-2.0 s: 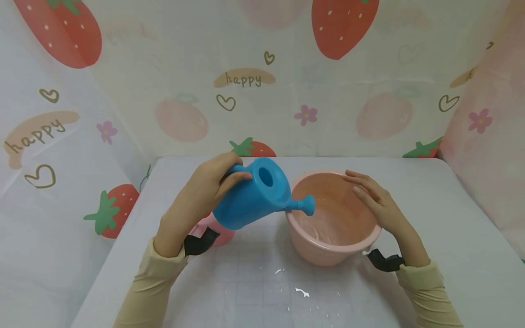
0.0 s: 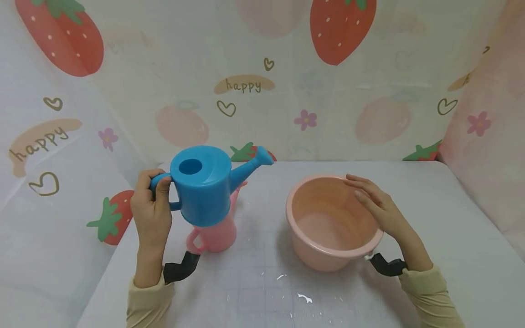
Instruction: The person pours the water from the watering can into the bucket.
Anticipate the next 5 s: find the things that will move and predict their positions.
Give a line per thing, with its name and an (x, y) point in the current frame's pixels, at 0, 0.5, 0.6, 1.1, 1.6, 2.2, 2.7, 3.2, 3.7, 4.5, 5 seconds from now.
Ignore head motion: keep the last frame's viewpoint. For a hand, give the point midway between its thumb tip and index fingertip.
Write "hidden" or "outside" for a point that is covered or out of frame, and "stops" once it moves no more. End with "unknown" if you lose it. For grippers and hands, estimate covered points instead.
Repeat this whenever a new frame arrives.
blue watering can: (203, 186) (188, 185) (184, 185) (169, 185) (159, 183) (158, 185) (156, 188) (161, 192) (163, 196) stops
left hand: (174, 175) (157, 177) (154, 178) (140, 180) (133, 181) (133, 183) (134, 187) (139, 190) (142, 194) (145, 199) (148, 199)

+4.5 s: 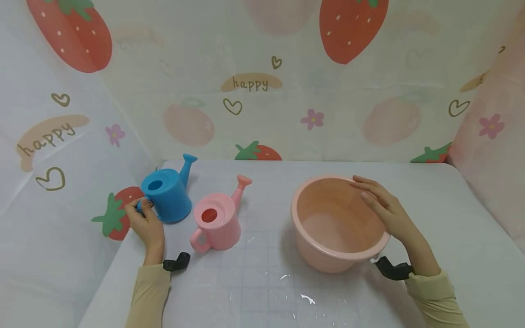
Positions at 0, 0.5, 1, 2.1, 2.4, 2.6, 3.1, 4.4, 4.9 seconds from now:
left hand: (150, 197) (153, 197) (151, 196) (148, 192) (146, 188) (147, 187) (153, 187) (188, 205) (195, 210)

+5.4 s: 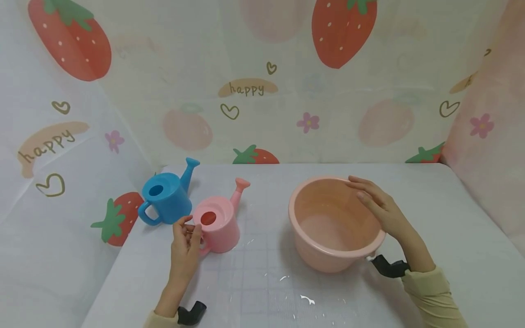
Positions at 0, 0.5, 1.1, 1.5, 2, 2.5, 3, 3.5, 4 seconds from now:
pink watering can: (217, 225) (217, 225) (218, 224) (218, 224) (216, 226) (206, 216) (208, 213) (213, 212) (220, 212)
left hand: (198, 216) (201, 220) (205, 219) (204, 218) (201, 219) (189, 210) (191, 208) (194, 202) (199, 201)

